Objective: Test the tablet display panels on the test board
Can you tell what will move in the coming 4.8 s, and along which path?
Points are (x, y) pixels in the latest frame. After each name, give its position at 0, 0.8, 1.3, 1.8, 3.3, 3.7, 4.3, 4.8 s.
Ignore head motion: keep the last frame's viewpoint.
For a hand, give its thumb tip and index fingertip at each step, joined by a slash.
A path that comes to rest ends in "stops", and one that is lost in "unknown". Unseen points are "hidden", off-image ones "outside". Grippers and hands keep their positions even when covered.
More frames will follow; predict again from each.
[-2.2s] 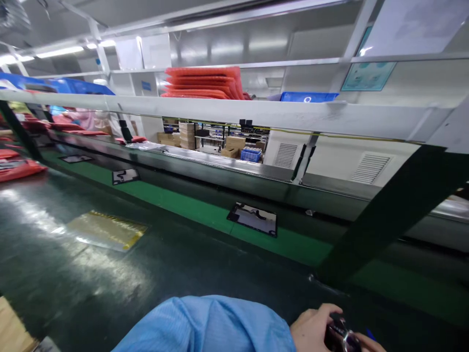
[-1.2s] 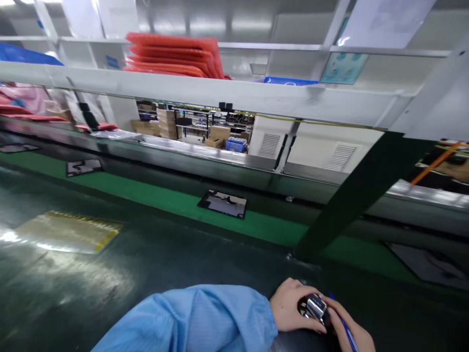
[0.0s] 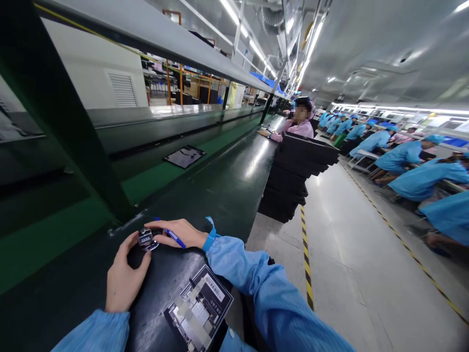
chrome tally counter: (147, 239) (150, 237) (154, 237) (154, 235) (156, 235) (150, 242) (148, 242) (142, 240)
left hand: (150, 248)/(137, 231) (140, 249)/(135, 233) (144, 249)/(139, 232) (144, 251)/(141, 233) (162, 246)/(148, 230) (152, 248)/(142, 233) (150, 248)/(144, 236) (139, 244)/(135, 234)
right hand: (153, 239)/(145, 226) (149, 250)/(145, 225) (150, 252)/(146, 228) (153, 248)/(147, 229) (150, 247)/(151, 228) (149, 252)/(146, 231) stops

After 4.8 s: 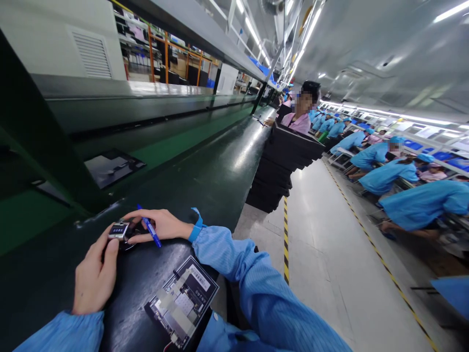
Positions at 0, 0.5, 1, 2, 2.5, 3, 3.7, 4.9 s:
chrome tally counter: (119, 232) (123, 232) (120, 230) (129, 228) (129, 232) (130, 233) (129, 228) (129, 226)
left hand: (116, 236)/(112, 225) (127, 237)/(117, 226) (124, 239)/(115, 227) (132, 239)/(116, 221) (136, 241)/(124, 223) (137, 240)/(124, 224) (135, 236)/(124, 221) (127, 239)/(112, 219)
right hand: (127, 243)/(122, 218) (127, 244)/(122, 221) (127, 246)/(122, 219) (132, 240)/(125, 216) (133, 243)/(126, 222) (133, 244)/(126, 223) (130, 240)/(125, 220) (136, 237)/(126, 219)

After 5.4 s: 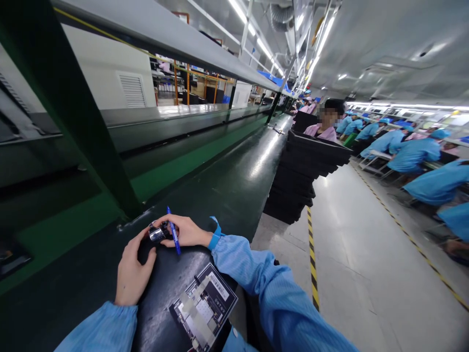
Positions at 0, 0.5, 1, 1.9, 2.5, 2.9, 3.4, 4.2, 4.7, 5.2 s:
chrome tally counter: (156, 234) (155, 234) (161, 232) (157, 235) (157, 230) (158, 228) (162, 227) (159, 234) (164, 222) (164, 220)
blue pen: (174, 231) (174, 231) (178, 225) (175, 226) (177, 224) (177, 221) (175, 224) (175, 228) (178, 219) (180, 217)
left hand: (154, 245)/(149, 228) (154, 246)/(149, 227) (153, 238)/(155, 228) (163, 243)/(152, 223) (156, 244)/(147, 221) (148, 253)/(145, 223) (149, 251)/(146, 224) (152, 248)/(146, 226) (158, 237)/(157, 220) (160, 236)/(153, 216)
right hand: (160, 245)/(153, 226) (157, 247)/(153, 226) (159, 231)/(159, 223) (156, 247)/(157, 223) (156, 241)/(158, 219) (157, 235)/(160, 216) (163, 236)/(159, 217) (164, 241)/(153, 221) (164, 230)/(166, 213) (163, 230)/(166, 212)

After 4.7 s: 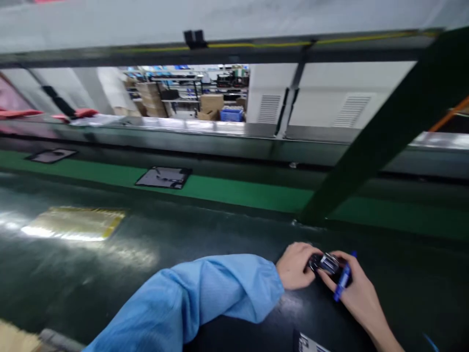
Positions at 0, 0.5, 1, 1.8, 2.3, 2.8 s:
blue pen: (344, 279) (348, 279) (357, 287) (360, 286) (354, 280) (348, 275)
left hand: (313, 270)/(323, 255) (315, 272)/(321, 249) (336, 283)/(319, 266) (316, 270)/(321, 271) (311, 259)/(317, 253) (306, 256)/(315, 248)
right hand: (321, 269)/(331, 256) (321, 270)/(331, 255) (329, 266)/(331, 256) (332, 269)/(336, 263) unknown

